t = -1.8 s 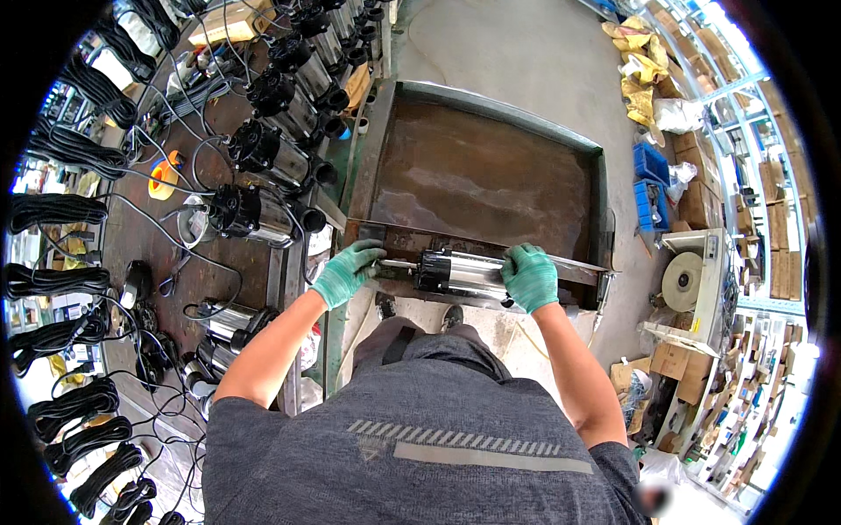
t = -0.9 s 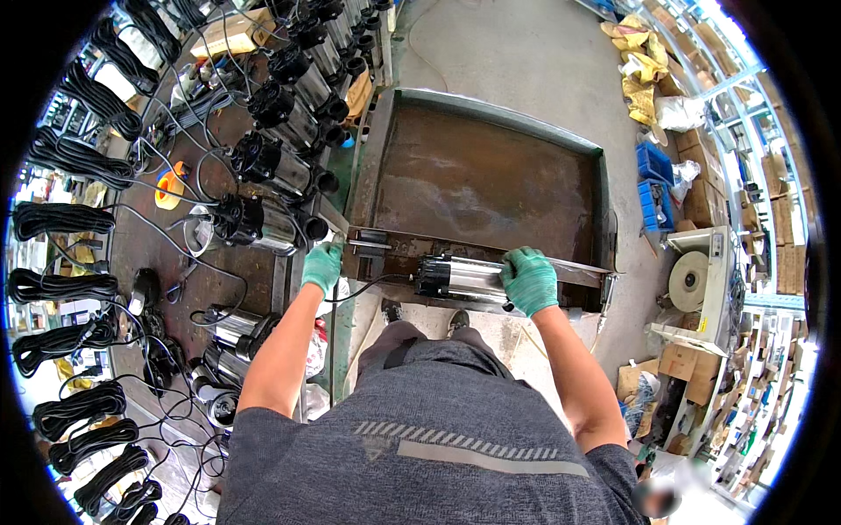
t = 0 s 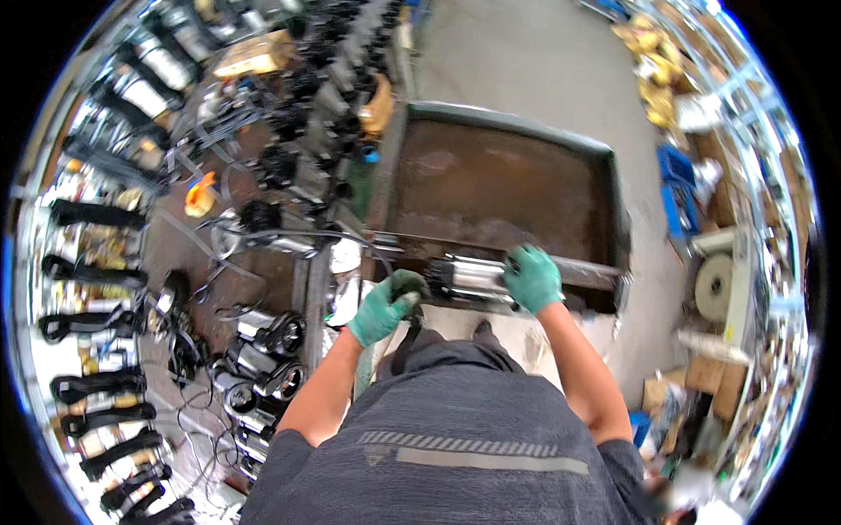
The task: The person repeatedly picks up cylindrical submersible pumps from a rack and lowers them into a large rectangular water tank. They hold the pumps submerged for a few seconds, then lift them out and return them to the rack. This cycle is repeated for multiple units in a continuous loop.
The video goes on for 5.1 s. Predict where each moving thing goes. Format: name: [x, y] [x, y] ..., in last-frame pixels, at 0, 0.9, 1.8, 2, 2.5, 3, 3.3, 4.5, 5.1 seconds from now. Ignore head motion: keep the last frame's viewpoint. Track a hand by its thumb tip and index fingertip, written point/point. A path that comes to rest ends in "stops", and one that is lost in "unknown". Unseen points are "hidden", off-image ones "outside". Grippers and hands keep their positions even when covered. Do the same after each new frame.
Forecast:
steel and black submersible pump: [473, 280] [474, 280] [482, 280] [482, 279] [479, 278] [478, 280] [559, 297] [566, 287] [520, 288]
short metal hand tool: hidden [532, 293] [541, 296] [539, 296] [539, 294] [533, 286] [600, 295] hidden hidden
left hand: [416, 296]/[424, 280] [437, 283]/[443, 269] [440, 281]/[447, 267] [442, 282]/[448, 266] [440, 280]/[446, 267] [372, 241]/[388, 255] [351, 223]/[370, 272] [453, 248]/[452, 296] [295, 232]/[317, 265]
right hand: [509, 269]/[513, 259] [531, 298]/[530, 299] [549, 297]/[538, 283] [543, 304]/[532, 286] [544, 281]/[537, 281] [540, 296]/[537, 280] [602, 307]/[606, 299] [578, 292]/[582, 285] [561, 279]/[572, 274]

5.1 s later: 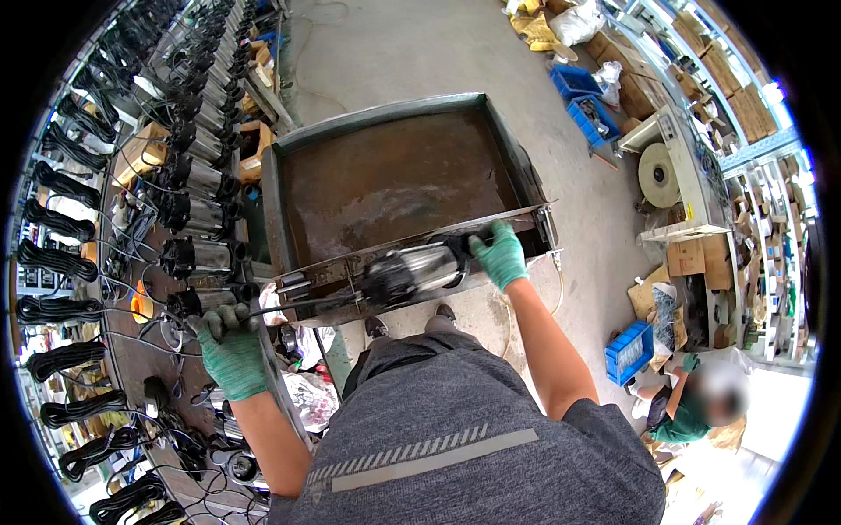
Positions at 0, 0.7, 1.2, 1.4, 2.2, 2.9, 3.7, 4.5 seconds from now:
steel and black submersible pump: [418, 272] [458, 255] [459, 254] [454, 255] [249, 341] [222, 357] stops
steel and black submersible pump: [208, 303] [208, 303] [208, 303] [208, 303] [208, 303] [208, 303] [266, 294] [391, 277]
left hand: [194, 314]/[224, 333] [244, 281]/[278, 310] [254, 283]/[299, 300] [231, 312]/[279, 311] [160, 377]/[173, 376] [171, 367]/[169, 367] [177, 320]/[206, 304] [331, 292]/[336, 304]
right hand: [471, 242]/[481, 231] [489, 245]/[492, 238] [495, 230]/[483, 224] [488, 235]/[481, 222] [253, 336]/[257, 334] [248, 330]/[250, 326] [342, 301]/[335, 281] [426, 263]/[428, 245]

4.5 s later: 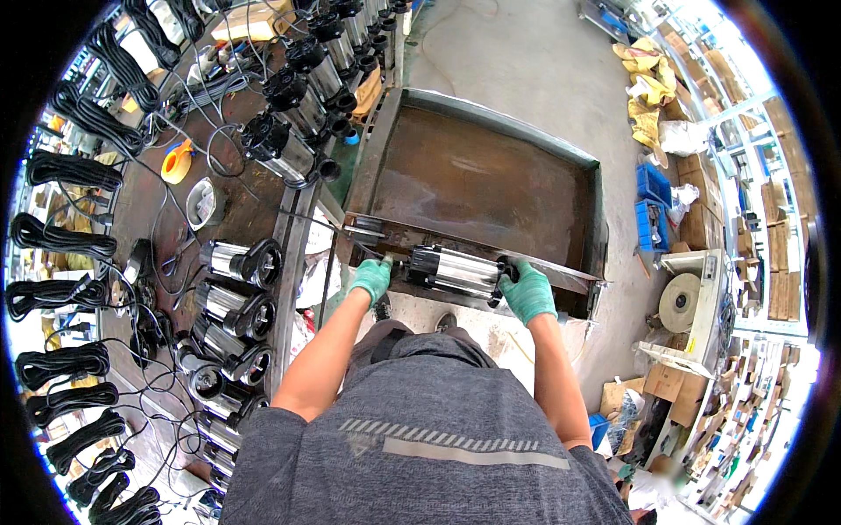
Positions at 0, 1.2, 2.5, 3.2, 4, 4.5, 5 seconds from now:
left hand: [390, 254]/[383, 267] [415, 273]/[391, 248] [411, 272]/[390, 252] [409, 273]/[392, 251] [419, 276]/[394, 254] stops
right hand: [504, 278]/[510, 264] [577, 311]/[585, 318] [514, 298]/[514, 286] [522, 280]/[511, 278] [522, 286]/[515, 297] [518, 283]/[509, 285] [518, 291]/[513, 288]

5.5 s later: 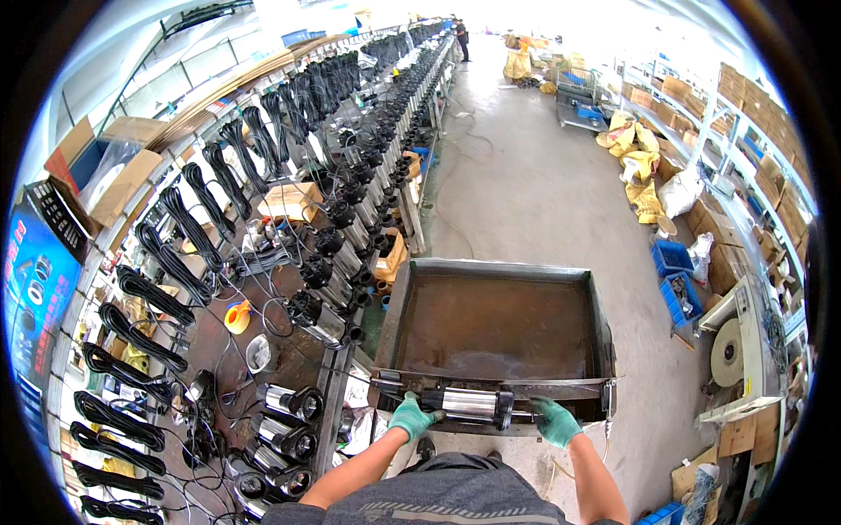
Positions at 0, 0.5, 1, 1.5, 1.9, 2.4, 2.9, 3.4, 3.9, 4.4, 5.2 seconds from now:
pneumatic wrench with air hose: [608, 398] [608, 398] [608, 398] [608, 398] [608, 398] [587, 402] [548, 422] [546, 424] [609, 400] stops
short metal hand tool: [527, 415] [526, 413] [531, 415] [522, 413] [608, 427] hidden hidden hidden hidden hidden hidden
right hand: [536, 416]/[532, 402] [531, 403]/[527, 404] [533, 419]/[530, 408] [527, 411]/[526, 405] [601, 423]/[617, 424] [580, 391]/[581, 388] [547, 408]/[540, 411] [543, 408]/[535, 411] [611, 397]/[615, 396] [617, 384]/[626, 383] [510, 384]/[511, 383]

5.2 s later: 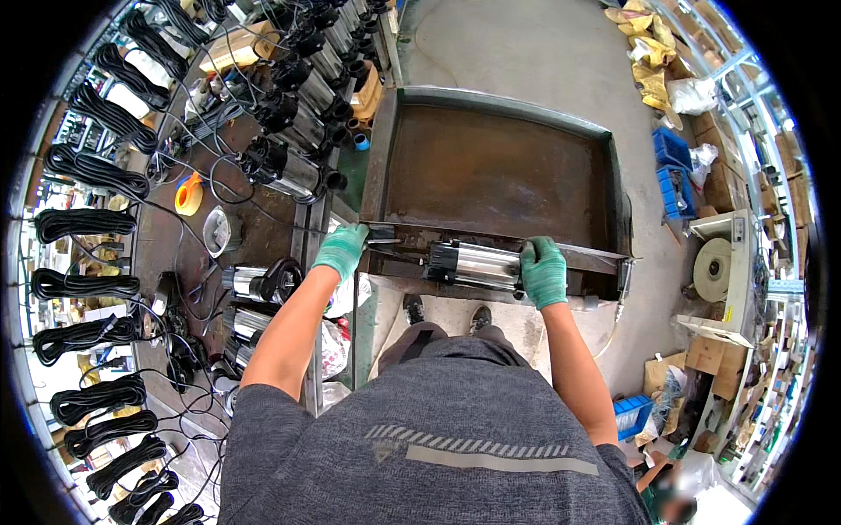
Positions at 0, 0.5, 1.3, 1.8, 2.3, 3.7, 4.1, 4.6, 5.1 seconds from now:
long metal socket driver: [380, 241] [381, 245] [403, 256] [403, 255] [403, 255] stops
left hand: [360, 244]/[362, 234] [369, 253]/[366, 243] [390, 243]/[395, 249] [393, 264]/[393, 249] [392, 266]/[396, 245] [384, 269]/[378, 259] [384, 261]/[385, 263] [392, 245]/[387, 263] [388, 269]/[386, 261]

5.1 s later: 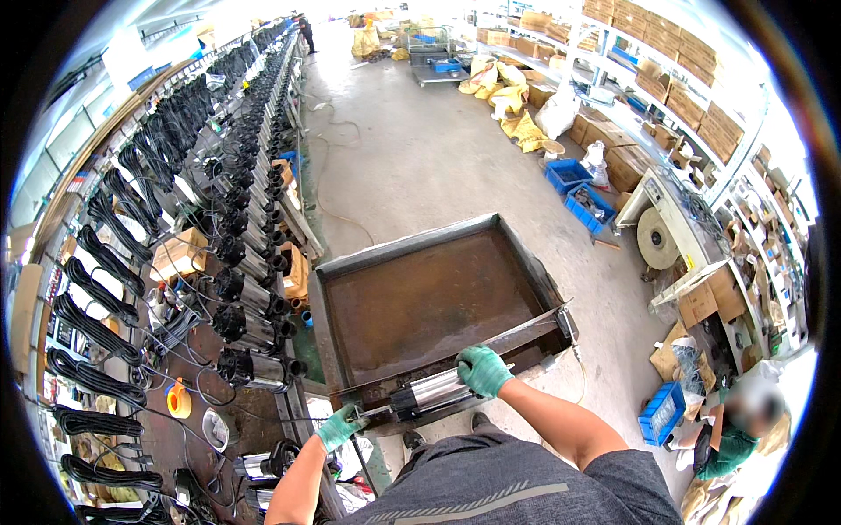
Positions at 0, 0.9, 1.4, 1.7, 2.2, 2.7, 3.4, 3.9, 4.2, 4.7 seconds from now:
steel and black submersible pump: [431, 391] [431, 392] [429, 393] [426, 392] [426, 392] [439, 393] [437, 395] [450, 399] stops
pneumatic wrench with air hose: [568, 324] [568, 324] [568, 324] [568, 324] [568, 324] [474, 366] [345, 423] stops
left hand: [368, 422]/[365, 417] [363, 419]/[364, 416] [364, 424]/[356, 419] [357, 418]/[348, 411] [352, 434]/[345, 427] [437, 402]/[418, 375] [330, 413]/[341, 418] [342, 411]/[349, 418] [346, 411]/[353, 417] [332, 408]/[341, 412]
right hand: [462, 365]/[462, 365] [460, 365]/[460, 365] [459, 365]/[459, 365] [456, 365]/[458, 365] [569, 349]/[580, 345] [465, 403]/[465, 390] [456, 373]/[451, 364] stops

